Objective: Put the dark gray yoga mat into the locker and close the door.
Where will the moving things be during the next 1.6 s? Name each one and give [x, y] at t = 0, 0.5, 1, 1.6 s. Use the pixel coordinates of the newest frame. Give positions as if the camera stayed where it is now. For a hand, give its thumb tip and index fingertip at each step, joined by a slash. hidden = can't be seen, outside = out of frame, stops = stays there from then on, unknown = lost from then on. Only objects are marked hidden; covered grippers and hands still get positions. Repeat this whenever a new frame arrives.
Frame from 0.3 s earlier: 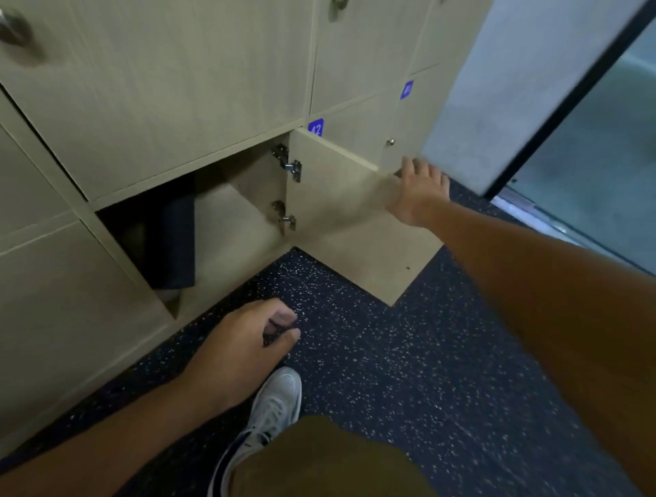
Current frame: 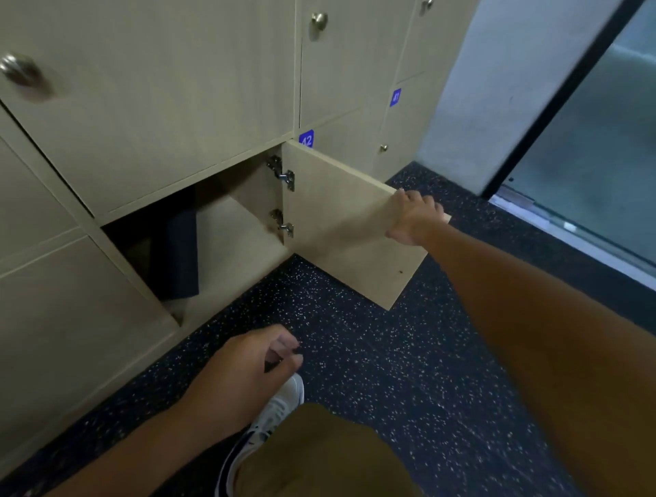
light wooden locker door: [357, 221] [318, 257] [217, 250] [191, 229]
left hand: [300, 355]/[300, 350] [190, 430]/[193, 399] [34, 426]/[36, 414] [29, 396]/[34, 379]
right hand: [391, 234]/[402, 194] [347, 273]/[345, 231] [159, 277]/[218, 248] [137, 200]/[160, 219]

